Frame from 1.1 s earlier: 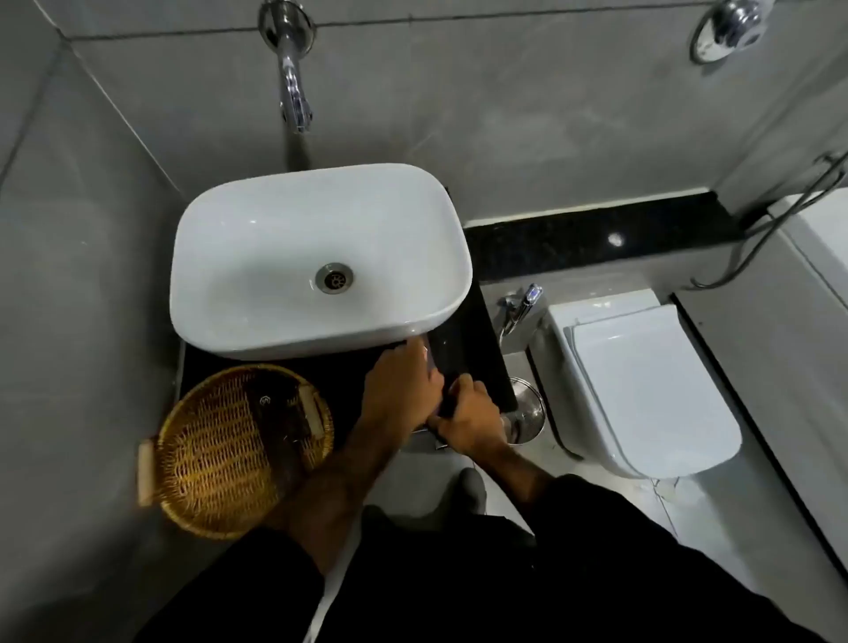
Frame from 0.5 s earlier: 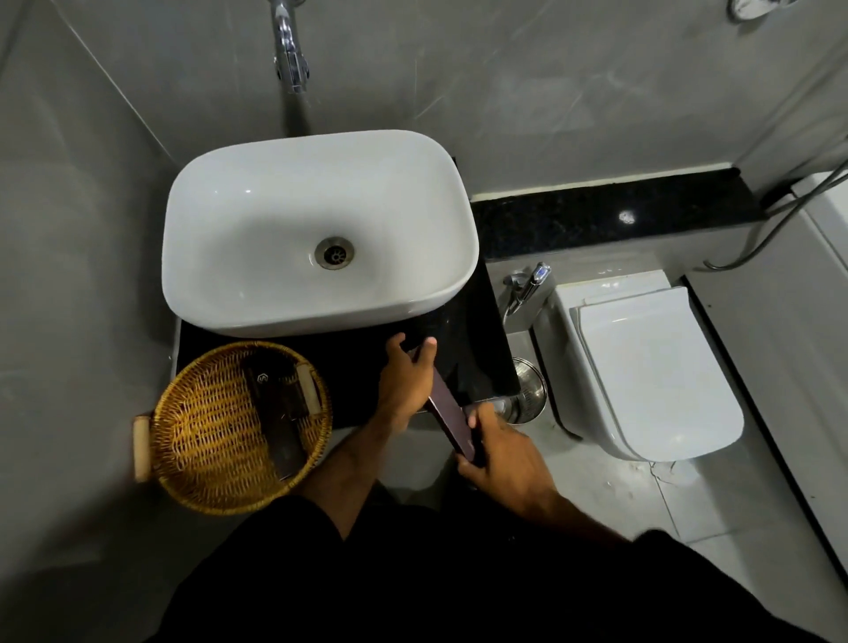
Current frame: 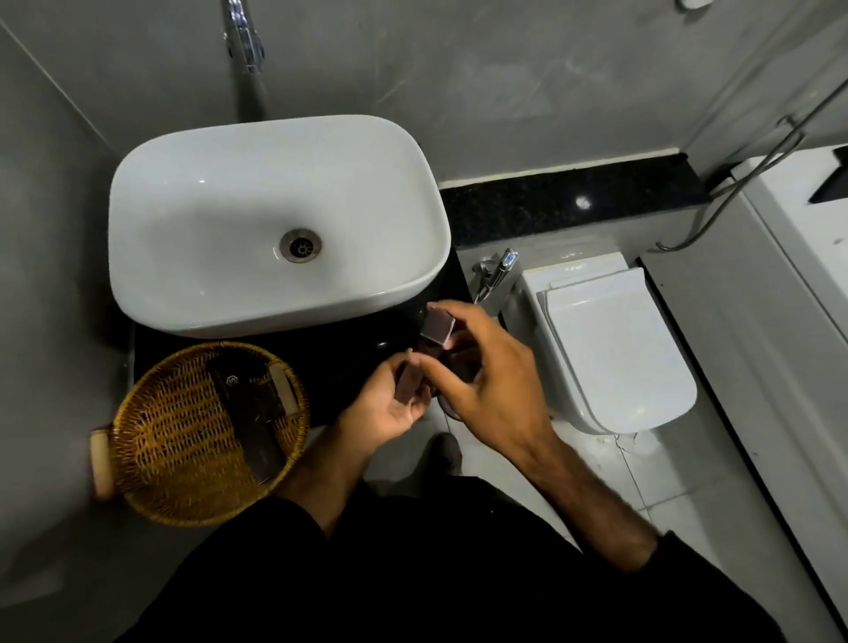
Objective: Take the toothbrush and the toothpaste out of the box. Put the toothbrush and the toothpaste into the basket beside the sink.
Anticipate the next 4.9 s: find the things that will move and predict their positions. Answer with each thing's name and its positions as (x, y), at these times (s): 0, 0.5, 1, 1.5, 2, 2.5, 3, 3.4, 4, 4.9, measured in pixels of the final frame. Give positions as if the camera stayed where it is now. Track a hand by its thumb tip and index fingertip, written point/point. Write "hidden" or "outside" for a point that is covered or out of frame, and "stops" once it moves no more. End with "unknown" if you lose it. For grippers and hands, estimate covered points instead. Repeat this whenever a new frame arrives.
long dark brown box: (424, 353) (443, 321) (595, 239) (570, 363) (522, 344) hidden hidden hidden hidden hidden
white toothbrush: hidden hidden (398, 343) (495, 318) (476, 343) (470, 352) (295, 461) (235, 448) (205, 434) (208, 426)
small toothpaste tube: hidden hidden (414, 346) (503, 304) (456, 327) (410, 355) (209, 418) (172, 447) (173, 424) (182, 432)
left hand: (414, 353)/(427, 356) (418, 343)/(430, 346) (424, 349)/(420, 359) (507, 297)/(505, 321) (451, 303)/(464, 339) (412, 356)/(429, 373) (206, 415)/(221, 404) (165, 442)/(171, 427) (187, 439)/(175, 436) (179, 444)/(172, 444)
right hand: (416, 360)/(432, 304) (429, 321)/(436, 254) (636, 224)/(682, 168) (510, 390)/(516, 369) (523, 363)/(555, 345) (439, 368)/(426, 355) (321, 521)/(270, 442) (228, 447)/(235, 435) (194, 430)/(209, 421) (202, 429)/(212, 411)

